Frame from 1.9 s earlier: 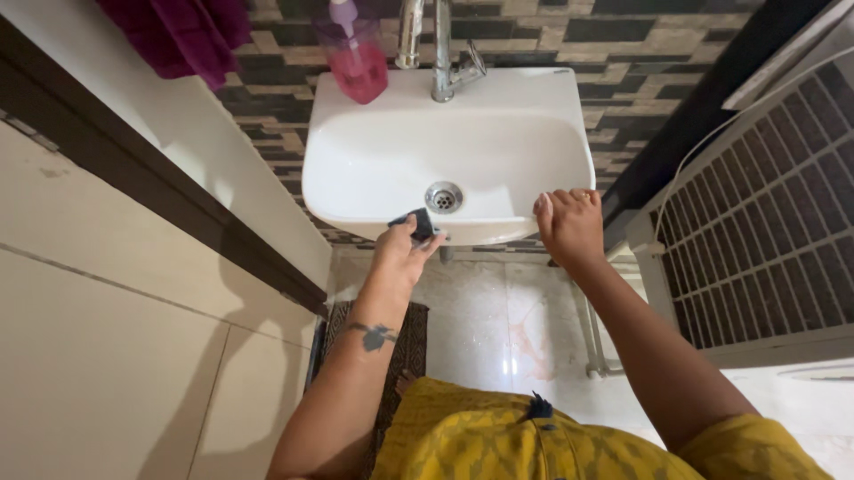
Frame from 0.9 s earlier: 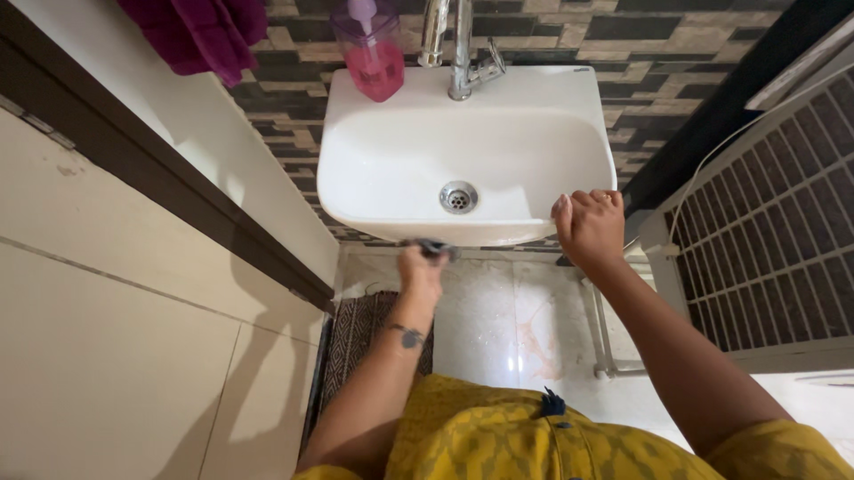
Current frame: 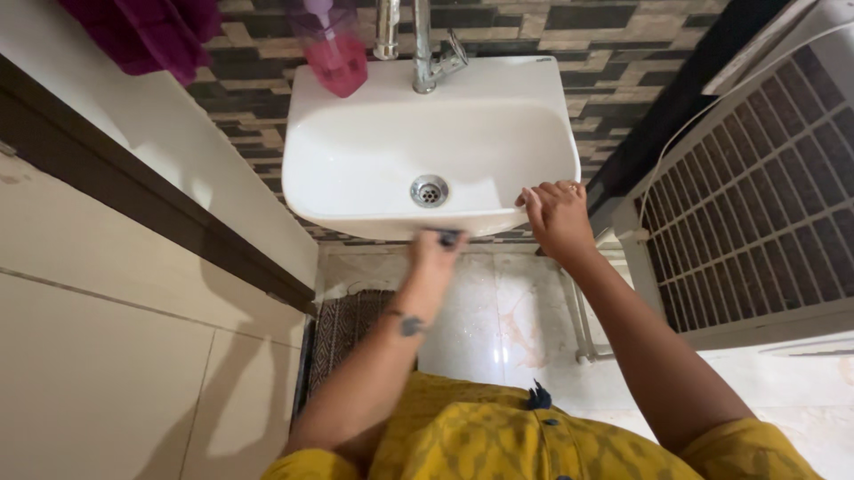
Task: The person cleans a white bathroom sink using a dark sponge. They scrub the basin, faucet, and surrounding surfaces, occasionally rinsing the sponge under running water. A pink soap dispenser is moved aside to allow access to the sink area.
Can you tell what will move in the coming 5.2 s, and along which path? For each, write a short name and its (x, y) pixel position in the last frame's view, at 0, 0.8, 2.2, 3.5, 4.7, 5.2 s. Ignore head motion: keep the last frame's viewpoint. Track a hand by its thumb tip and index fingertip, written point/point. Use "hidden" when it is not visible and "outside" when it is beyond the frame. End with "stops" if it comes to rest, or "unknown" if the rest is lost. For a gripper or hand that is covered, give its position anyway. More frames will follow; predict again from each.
dark sponge: (447, 237) (503, 229) (458, 228) (533, 233) (513, 201) (580, 169)
left hand: (432, 226)/(438, 217) (498, 222)/(498, 229) (375, 176)/(366, 171) (364, 170)/(362, 174) (365, 169)/(360, 143) (362, 170)/(358, 156)
right hand: (530, 193)/(522, 206) (533, 231)/(518, 235) (443, 235)/(465, 225) (561, 225)/(552, 217) (499, 219)/(523, 199) (577, 179)/(603, 175)

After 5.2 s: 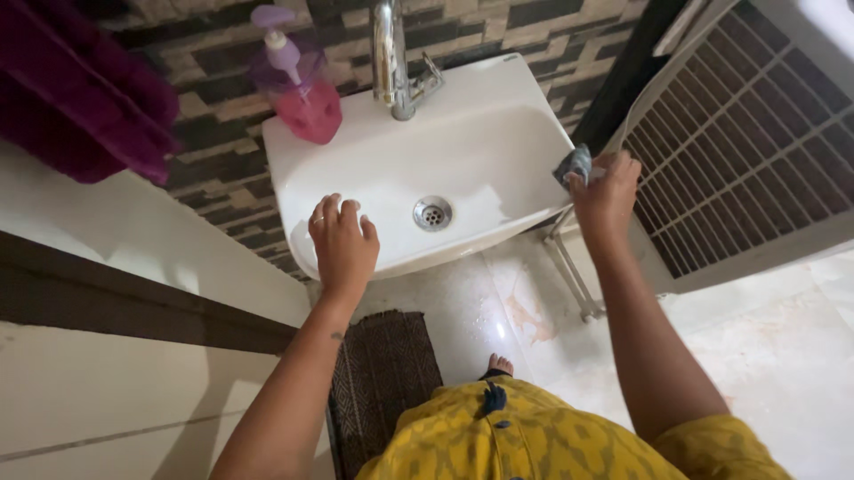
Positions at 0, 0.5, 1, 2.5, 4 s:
dark sponge: (574, 167) (514, 107) (506, 105) (506, 58) (376, 147)
left hand: (363, 221)/(356, 207) (352, 217)/(337, 204) (330, 219)/(282, 204) (297, 210)/(283, 197) (293, 211)/(276, 194)
right hand: (573, 177)/(597, 168) (520, 107)/(521, 97) (507, 112)/(505, 90) (476, 120)/(486, 55) (390, 171)/(382, 164)

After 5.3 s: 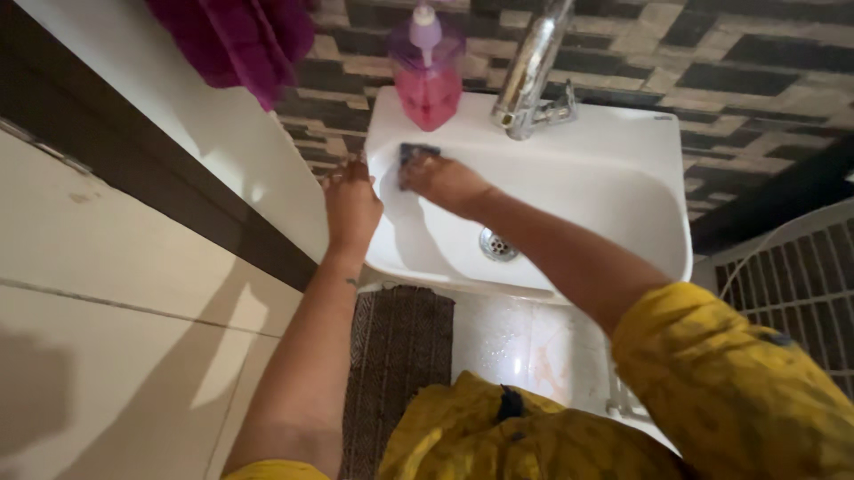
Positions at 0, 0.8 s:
dark sponge: (416, 163) (585, 186)
right hand: (417, 189)/(403, 182) (585, 209)/(586, 210)

